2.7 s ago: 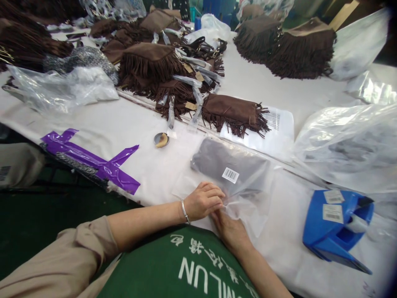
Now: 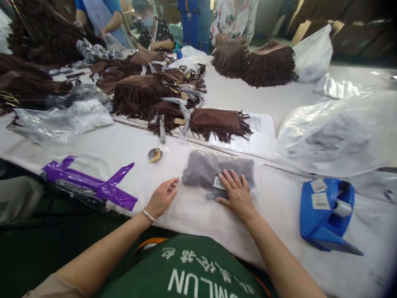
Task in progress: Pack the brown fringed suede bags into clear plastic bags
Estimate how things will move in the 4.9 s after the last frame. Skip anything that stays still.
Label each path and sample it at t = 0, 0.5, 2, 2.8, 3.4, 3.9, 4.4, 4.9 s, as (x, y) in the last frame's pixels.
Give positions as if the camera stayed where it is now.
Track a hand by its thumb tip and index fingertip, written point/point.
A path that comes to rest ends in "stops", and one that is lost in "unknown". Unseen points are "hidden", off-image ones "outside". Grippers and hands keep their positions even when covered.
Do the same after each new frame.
fringed bag packed in clear plastic with barcode: (218, 175) (219, 175) (220, 178) (220, 176) (259, 153) (234, 187) (230, 185) (229, 193)
left hand: (176, 189)/(179, 181) (188, 191)/(183, 194) (186, 208)/(189, 209) (190, 204)/(188, 214) (284, 178)/(273, 180) (238, 204)/(245, 203) (182, 211)/(195, 196) (187, 186)/(181, 195)
right hand: (216, 196)/(220, 174) (218, 201)/(222, 177) (220, 198)/(228, 179) (220, 198)/(226, 180) unknown

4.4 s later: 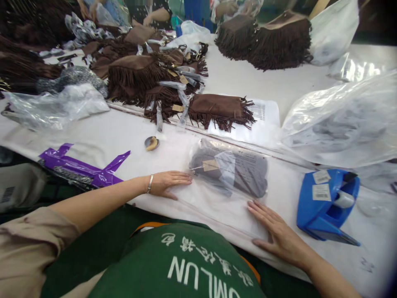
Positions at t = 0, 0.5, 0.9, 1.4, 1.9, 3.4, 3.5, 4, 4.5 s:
fringed bag packed in clear plastic with barcode: (228, 174) (227, 182) (225, 186) (228, 189) (226, 186) (224, 186) (223, 185) (224, 187) (219, 187)
left hand: (178, 199)/(192, 184) (183, 174)/(177, 183) (186, 171)/(179, 177) (219, 179)/(215, 179) (219, 178)/(215, 178) (217, 179)/(214, 179) (217, 179)/(214, 179) (210, 176)/(210, 173) (197, 172)/(193, 173)
right hand: (258, 238)/(252, 208) (267, 214)/(265, 219) (262, 212)/(262, 218) (268, 212)/(267, 218) (381, 244)/(354, 229) (236, 189)/(228, 169) (236, 188)/(233, 166) (241, 178)/(244, 168) (200, 179)/(207, 180)

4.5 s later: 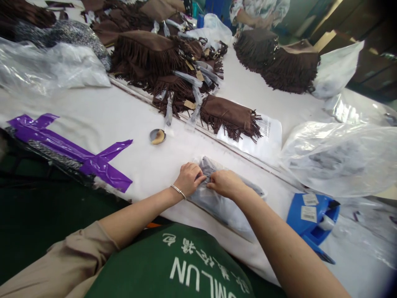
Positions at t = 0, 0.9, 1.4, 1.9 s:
fringed bag packed in clear plastic with barcode: (226, 197) hidden hidden (229, 190)
right hand: (208, 185)/(214, 187) (319, 199)/(316, 189) (369, 220)/(379, 222) (375, 201)/(358, 202)

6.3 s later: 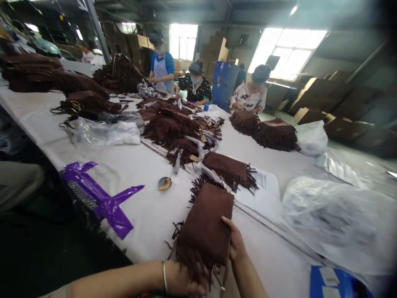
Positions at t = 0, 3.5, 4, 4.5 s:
brown fringed suede bag with tag: (163, 128) (177, 135) (182, 146) (199, 177)
left hand: (208, 295)/outside (182, 124)/(180, 125) (180, 137)/(178, 136) (209, 159)/(203, 160)

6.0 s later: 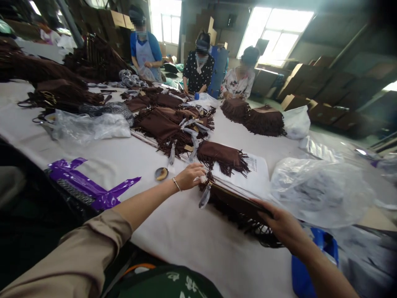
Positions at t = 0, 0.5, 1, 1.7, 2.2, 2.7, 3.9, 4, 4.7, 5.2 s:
brown fringed suede bag with tag: (239, 209) (265, 209) (262, 163) (228, 220) (232, 226) (232, 229) (232, 225) (230, 229) (234, 231) (226, 228)
left hand: (202, 181)/(205, 178) (222, 176)/(221, 180) (221, 146)/(226, 138) (176, 229)/(184, 207) (200, 237)/(201, 247) (174, 234)/(176, 229) (182, 207)/(193, 220) (190, 201)/(202, 211) (217, 233)/(218, 210) (228, 265)/(246, 252)
right hand: (259, 213)/(251, 200) (281, 205)/(267, 190) (289, 172)/(278, 162) (224, 248)/(220, 230) (206, 231)/(202, 219) (202, 245)/(198, 229) (211, 232)/(198, 216) (211, 242)/(196, 223) (206, 262)/(198, 248) (278, 289)/(262, 278)

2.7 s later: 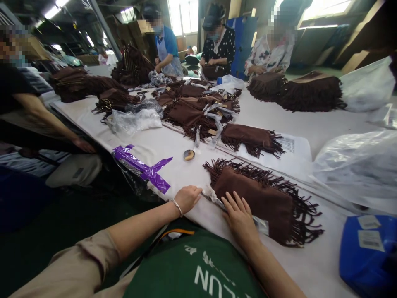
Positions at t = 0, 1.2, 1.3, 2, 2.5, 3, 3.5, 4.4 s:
left hand: (201, 200)/(203, 197) (207, 178)/(217, 191) (214, 174)/(225, 183) (240, 202)/(242, 183) (253, 232)/(273, 223) (275, 233)/(285, 223) (272, 239)/(288, 237) (216, 166)/(215, 171)
right hand: (227, 212)/(222, 198) (234, 202)/(222, 187) (235, 210)/(220, 192) (231, 226)/(222, 213) (312, 260)/(292, 250) (319, 259)/(289, 248) (343, 237)/(296, 211) (320, 227)/(307, 215)

